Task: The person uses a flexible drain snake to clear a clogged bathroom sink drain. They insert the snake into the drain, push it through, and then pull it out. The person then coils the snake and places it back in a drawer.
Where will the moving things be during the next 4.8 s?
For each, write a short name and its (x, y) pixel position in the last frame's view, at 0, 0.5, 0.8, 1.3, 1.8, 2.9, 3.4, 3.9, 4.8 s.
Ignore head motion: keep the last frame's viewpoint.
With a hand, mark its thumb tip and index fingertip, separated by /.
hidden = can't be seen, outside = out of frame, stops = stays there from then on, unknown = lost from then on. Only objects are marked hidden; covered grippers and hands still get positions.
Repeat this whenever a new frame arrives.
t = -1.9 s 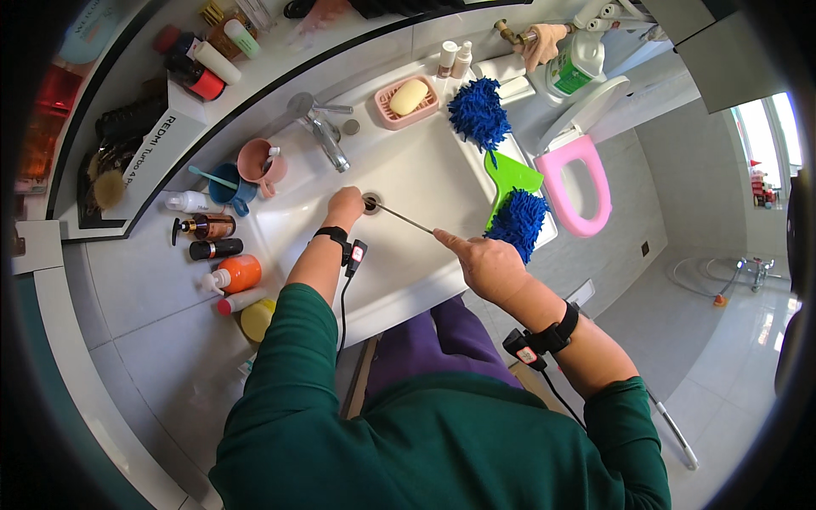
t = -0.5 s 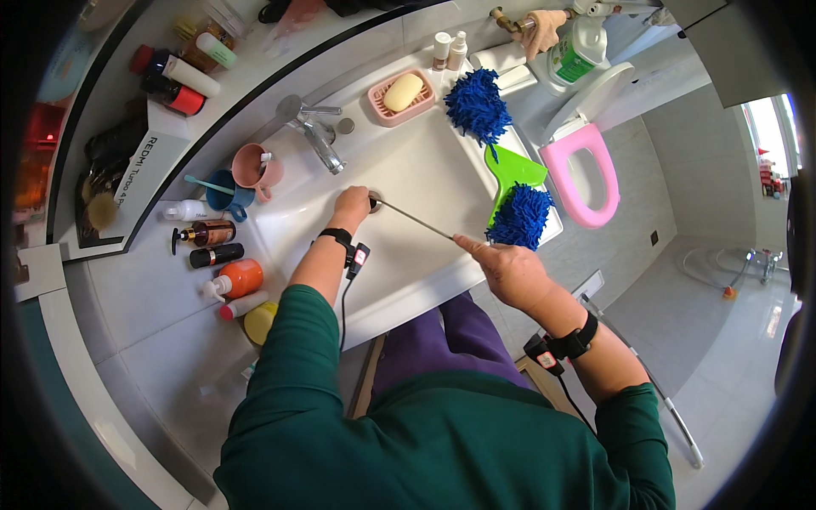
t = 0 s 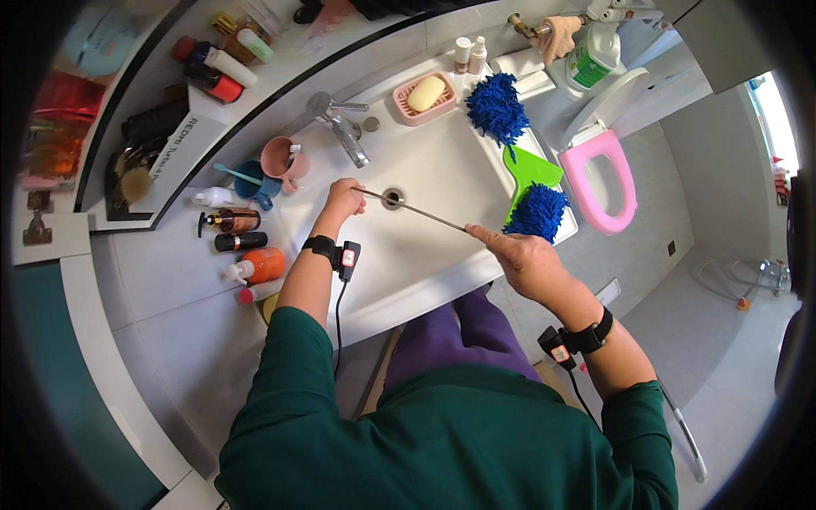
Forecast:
flexible metal drain snake: (427, 214) (435, 212) (447, 217) (449, 227) (450, 229) (462, 219) (466, 220) (472, 228) (461, 245)
left hand: (361, 188)/(364, 195) (334, 192)/(335, 200) (320, 191)/(315, 196) (301, 202)/(297, 202) (299, 208)/(298, 210) (302, 198)/(302, 194) (349, 191)/(342, 198) (375, 186)/(371, 192) (392, 196)/(391, 199)
right hand: (502, 255)/(472, 226) (557, 267)/(527, 236) (578, 280)/(554, 250) (582, 284)/(562, 258) (584, 282)/(563, 257) (592, 279)/(577, 253) (585, 281)/(565, 254) (578, 281)/(561, 254) (548, 289)/(528, 265)

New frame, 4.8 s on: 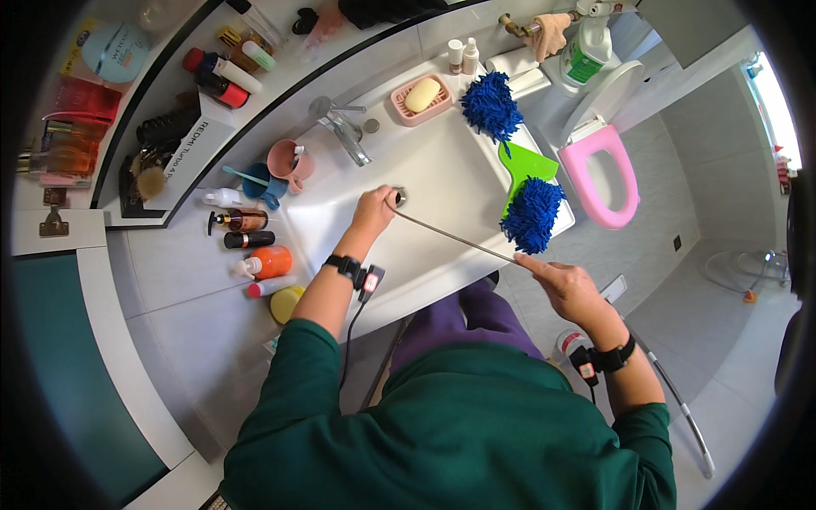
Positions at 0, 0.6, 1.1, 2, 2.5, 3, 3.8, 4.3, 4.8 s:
flexible metal drain snake: (459, 238) (449, 238) (450, 241) (452, 234) (452, 250) (456, 246) (476, 216) (470, 198) (473, 194)
left hand: (393, 194)/(393, 198) (374, 199)/(372, 207) (377, 198)/(377, 212) (368, 214)/(369, 220) (371, 232)/(372, 234) (368, 226)/(370, 229) (395, 186)/(394, 196) (397, 196)/(397, 196) (392, 199)/(386, 195)
right hand: (544, 278)/(521, 254) (538, 276)/(513, 253) (542, 285)/(516, 259) (548, 277)/(525, 254) (550, 283)/(521, 261) (553, 281)/(530, 259) (562, 274)/(547, 249) (566, 262)/(550, 241) (575, 250)/(557, 230)

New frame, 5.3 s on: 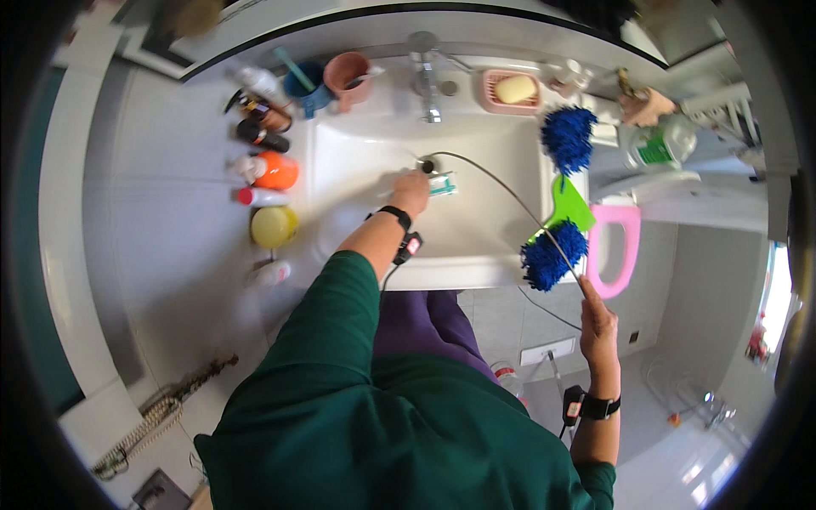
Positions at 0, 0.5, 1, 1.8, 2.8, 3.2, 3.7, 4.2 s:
flexible metal drain snake: (523, 205) (519, 189) (524, 193) (503, 235) (485, 240) (498, 225) (494, 232) (483, 226)
white and teal toothpaste tube: (437, 186) (303, 232) (250, 259) stops
left hand: (422, 198)/(420, 184) (329, 235)/(303, 216) (258, 241)/(223, 240) (397, 199)/(377, 169) (423, 173)/(423, 173) (426, 162)/(420, 169) (436, 170)/(426, 165) (434, 178)/(426, 173)
right hand: (587, 306)/(584, 279) (591, 283)/(585, 259) (598, 278)/(591, 255) (578, 306)/(567, 284) (556, 318)/(549, 289) (562, 314)/(559, 284) (555, 316)/(549, 283) (544, 298)/(534, 260)

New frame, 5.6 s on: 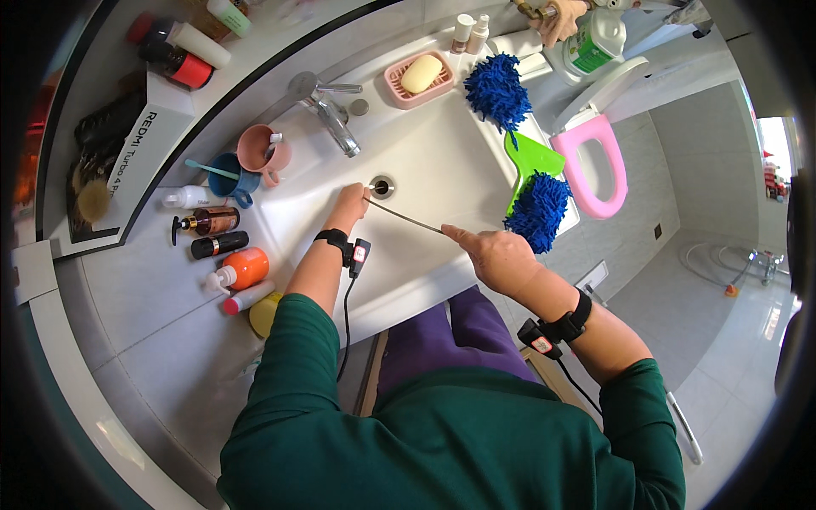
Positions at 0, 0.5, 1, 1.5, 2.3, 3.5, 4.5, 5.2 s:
flexible metal drain snake: (411, 219) (416, 217) (422, 214) (422, 214) (432, 205) (429, 208) (425, 216) (429, 201)
right hand: (479, 254)/(447, 226) (487, 254)/(456, 225) (490, 250)/(461, 222) (496, 247)/(468, 220) (503, 237)/(477, 209) (497, 243)/(474, 218) (493, 250)/(467, 227) (494, 231)/(469, 209)

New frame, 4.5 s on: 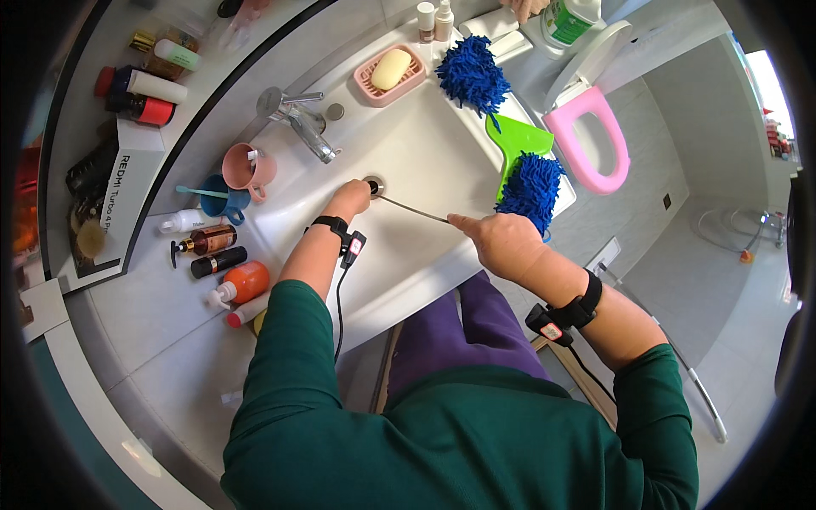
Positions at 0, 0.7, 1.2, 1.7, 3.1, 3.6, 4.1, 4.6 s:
flexible metal drain snake: (417, 212) (418, 196) (420, 209) (387, 198) (400, 200) (412, 230) (412, 282) (495, 308)
left hand: (361, 195)/(361, 197) (367, 186)/(363, 191) (369, 192)/(368, 193) (372, 190)/(371, 193) (358, 189)/(358, 190) (364, 204)/(361, 209) (377, 260)/(377, 257) (467, 309)/(469, 301)
right hand: (483, 239)/(455, 219) (482, 220)/(454, 200) (491, 239)/(464, 215) (439, 223)/(406, 199) (444, 219)/(426, 207) (465, 253)/(456, 240) (467, 301)/(459, 292) (541, 321)/(532, 309)

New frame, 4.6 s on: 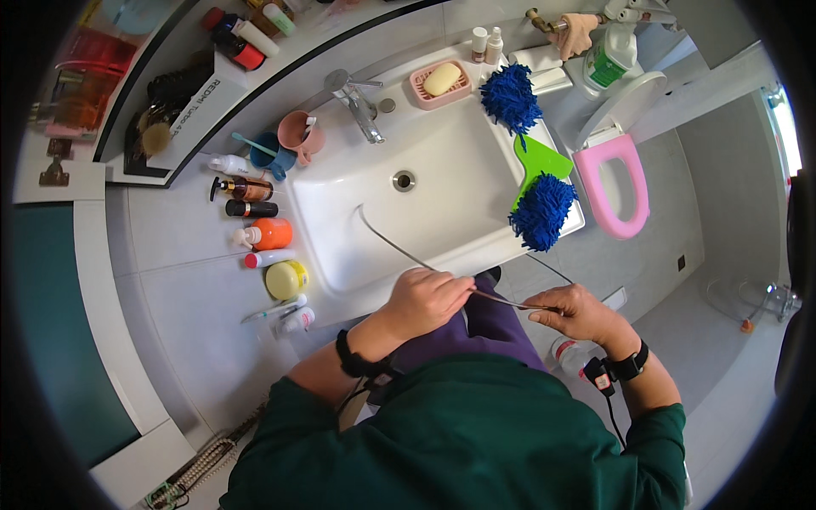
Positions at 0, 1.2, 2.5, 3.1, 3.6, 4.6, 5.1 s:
flexible metal drain snake: (491, 296) (446, 168) (490, 218) (513, 214) (475, 204) (508, 226) (521, 226)
left hand: (466, 292)/(468, 283) (361, 74)/(373, 79) (411, 173)/(415, 175) (404, 170)/(404, 169) (396, 173)/(403, 175) (406, 173)/(418, 176) (413, 183)/(420, 183)
right hand: (530, 317)/(524, 306) (481, 192)/(478, 197) (547, 258)/(545, 262) (589, 297)/(584, 298) (522, 234)/(520, 239) (567, 271)/(561, 281) (584, 289)/(577, 294)

